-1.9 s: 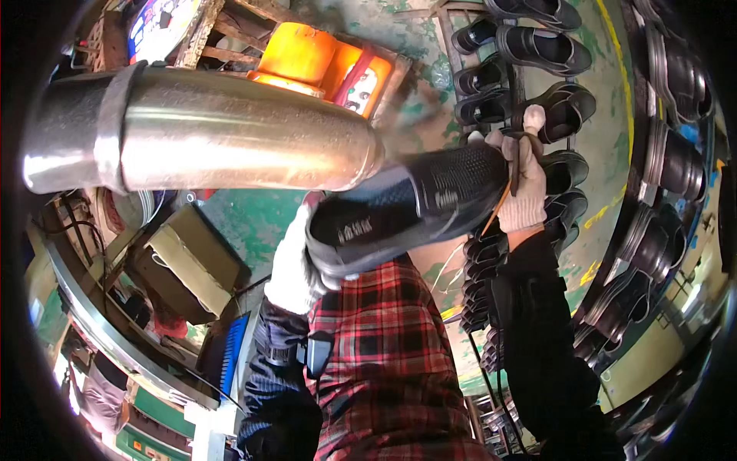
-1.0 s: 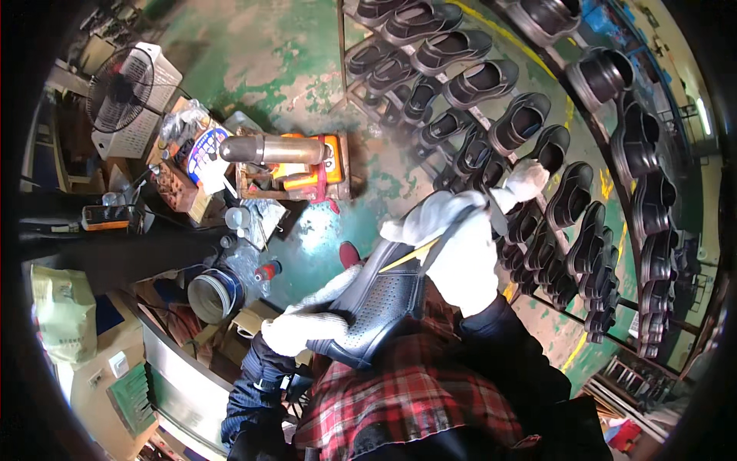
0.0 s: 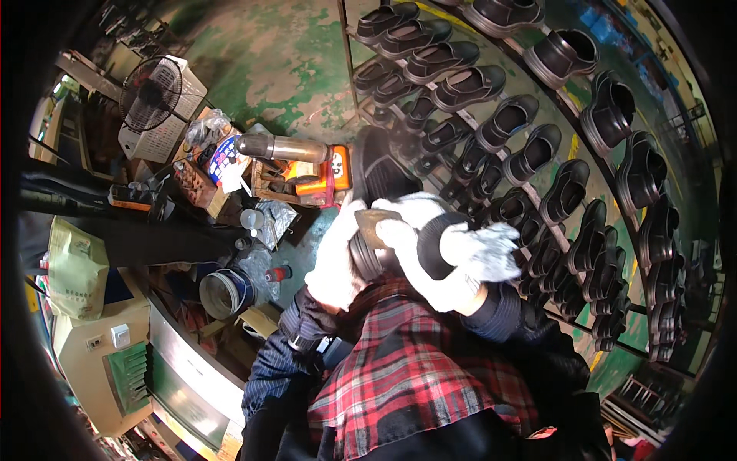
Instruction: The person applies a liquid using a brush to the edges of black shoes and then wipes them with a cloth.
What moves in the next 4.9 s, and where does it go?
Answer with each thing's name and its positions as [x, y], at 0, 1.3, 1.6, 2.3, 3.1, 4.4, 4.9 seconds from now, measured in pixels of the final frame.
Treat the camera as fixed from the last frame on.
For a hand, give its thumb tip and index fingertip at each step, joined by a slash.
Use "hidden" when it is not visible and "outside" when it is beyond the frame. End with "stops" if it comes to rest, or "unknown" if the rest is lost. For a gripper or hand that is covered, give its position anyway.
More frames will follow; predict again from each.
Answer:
black slip-on shoe: [378, 190] [425, 170] [422, 170] [412, 218] [442, 280] [443, 285] [445, 292]
cloth-wrapped brush with wiping pad: [438, 240] [546, 277] [550, 299] [482, 221] [469, 249] [512, 252] [521, 246]
left hand: [353, 208]/[382, 200] [395, 182]/[436, 178] [380, 180]/[423, 178] [380, 207]/[422, 214] [411, 286]/[407, 230] [428, 335]/[428, 323] [372, 321]/[403, 321]
right hand: [392, 265]/[389, 217] [477, 282]/[465, 239] [506, 279]/[476, 263] [467, 245]/[472, 235] [460, 270]/[451, 262] [480, 275]/[482, 256] [506, 255]/[504, 258]

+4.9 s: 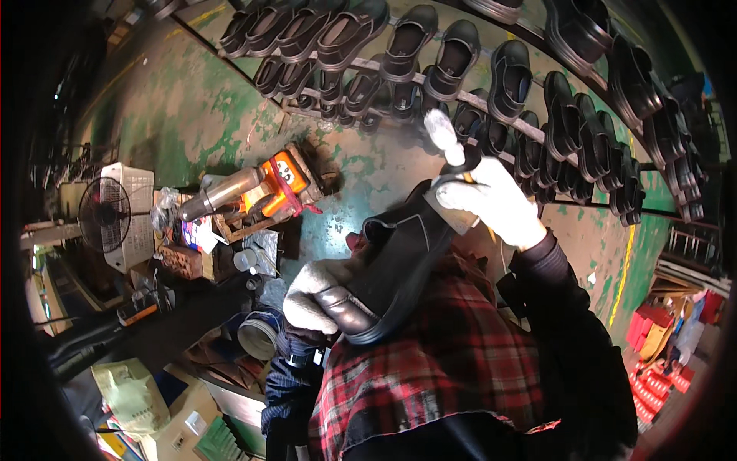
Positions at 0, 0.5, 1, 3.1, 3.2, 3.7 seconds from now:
black slip-on shoe: [389, 267] [384, 278] [373, 289] hidden hidden hidden
cloth-wrapped brush with wiping pad: [457, 173] [443, 186] [401, 225] hidden hidden hidden
left hand: [323, 332]/[358, 316] [315, 323]/[346, 310] [321, 297]/[347, 276] [414, 207]/[419, 194] [420, 214]/[422, 200] [376, 236]/[375, 224]
right hand: [442, 192]/[446, 195] [433, 231]/[427, 208] [391, 269]/[385, 252] unknown

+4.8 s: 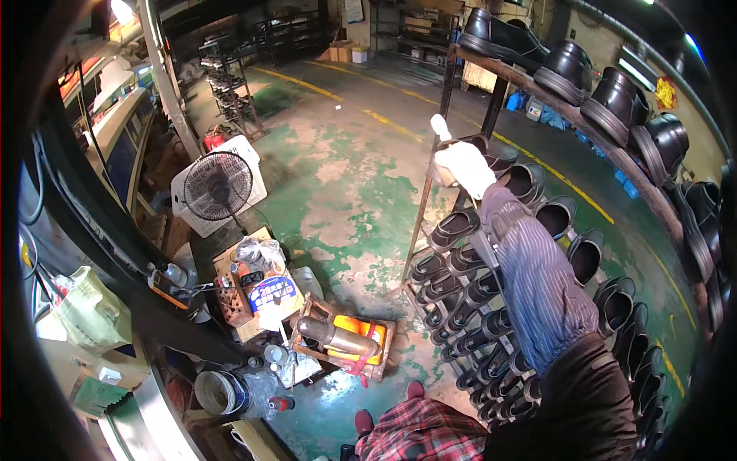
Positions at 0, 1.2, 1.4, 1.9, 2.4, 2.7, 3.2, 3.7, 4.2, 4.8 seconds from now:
black slip-on shoe: [484, 158] outside outside outside outside outside outside outside outside outside
cloth-wrapped brush with wiping pad: [444, 141] [420, 453] outside outside outside outside [425, 447] [423, 448] [421, 446] outside
left hand: outside/[322, 455] outside outside outside outside outside outside outside outside outside
right hand: [442, 161]/[447, 165] outside outside outside outside outside outside outside/[400, 456] outside/[406, 453] outside

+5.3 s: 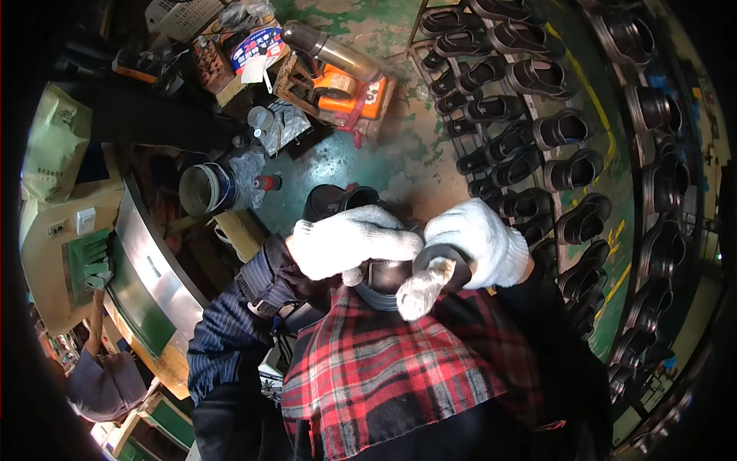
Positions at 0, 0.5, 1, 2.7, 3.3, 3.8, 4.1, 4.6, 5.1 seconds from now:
black slip-on shoe: [380, 263] [380, 264] [385, 258] [440, 181] [443, 244] [435, 250] [392, 239] [358, 243] [346, 255]
cloth-wrapped brush with wiping pad: [438, 272] [438, 283] [469, 251] hidden [449, 142] [450, 150] [536, 155] [375, 201] [341, 235]
left hand: [405, 251]/[406, 265] [401, 252]/[409, 257] [408, 244]/[409, 250] [386, 299]/[383, 288] [366, 278]/[338, 195] [355, 253]/[362, 192] [324, 269]/[308, 199] [336, 278]/[307, 211] [334, 281]/[306, 219]
right hand: [434, 276]/[435, 247] [434, 285]/[432, 254] [442, 278]/[441, 247] [465, 143]/[448, 136] [462, 157]/[467, 175] [462, 157]/[461, 181] [523, 138]/[517, 147] [371, 237]/[382, 219] [357, 256]/[376, 245]

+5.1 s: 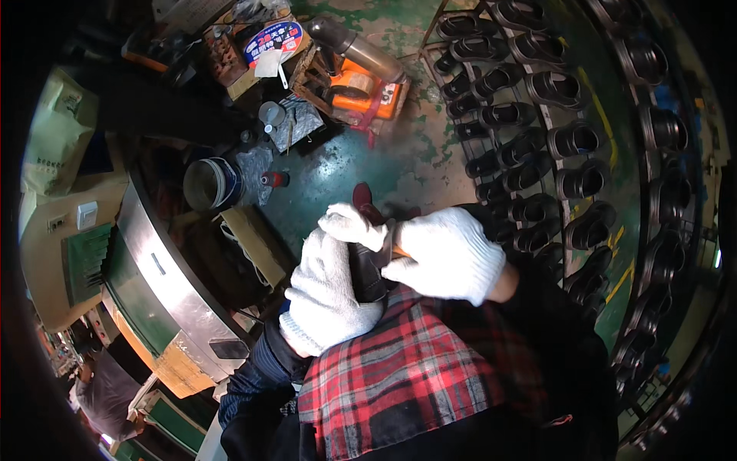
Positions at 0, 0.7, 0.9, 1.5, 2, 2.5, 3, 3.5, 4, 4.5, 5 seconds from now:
black slip-on shoe: [386, 259] [406, 239] [410, 228] [409, 207] [413, 195] [406, 188] [410, 210] [407, 220] [413, 228] stops
cloth-wrapped brush with wiping pad: [380, 240] [541, 169] [528, 180] [507, 145] [507, 132] [525, 142] [474, 160] [439, 191] [436, 210] [450, 205] [465, 190]
left hand: [370, 286]/[347, 223] [353, 279]/[321, 227] [338, 281]/[318, 225] [311, 213]/[338, 215] [311, 227]/[325, 219] [299, 242]/[312, 221] [369, 236]/[392, 202] [370, 249]/[388, 225] [373, 257]/[393, 235] stops
right hand: [398, 261]/[413, 249] [526, 176]/[517, 175] [525, 184]/[512, 177] [503, 146]/[491, 136] [504, 123]/[494, 121] [506, 141]/[504, 135] [468, 159]/[460, 156] [427, 212]/[436, 209] [443, 228]/[455, 224] [449, 223]/[457, 219] [451, 216]/[461, 213]

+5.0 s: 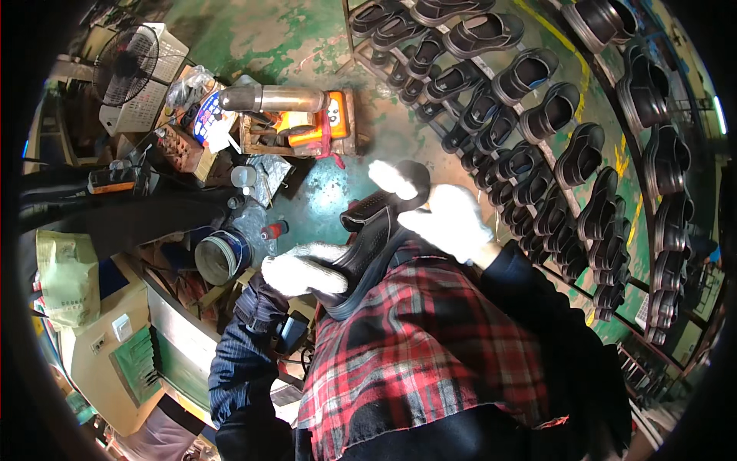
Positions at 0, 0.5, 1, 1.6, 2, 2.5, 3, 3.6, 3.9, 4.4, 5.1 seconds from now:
black slip-on shoe: [371, 244] [366, 245] [363, 242] [377, 247] [372, 265] [367, 272] [369, 252] [266, 154] outside hidden hidden
cloth-wrapped brush with wiping pad: [410, 189] [404, 188] [409, 182] [453, 144] [405, 238] [401, 244] [511, 122] [450, 147] [479, 193] [531, 173] [507, 165]
left hand: [338, 285]/[358, 259] [337, 293]/[357, 262] [333, 292]/[355, 263] [351, 263]/[368, 253] [360, 265]/[376, 250] [373, 259]/[385, 252] [358, 276]/[368, 256] [276, 239]/[269, 221] [261, 32]/[246, 27] outside outside
right hand: [402, 222]/[417, 212] [395, 219]/[413, 207] [403, 204]/[423, 193] [442, 146]/[427, 142] [406, 247]/[419, 229] [404, 246]/[419, 230] [487, 139]/[491, 154] [451, 149]/[441, 145] [473, 191]/[465, 193] [529, 168]/[529, 184] [500, 164]/[493, 167]

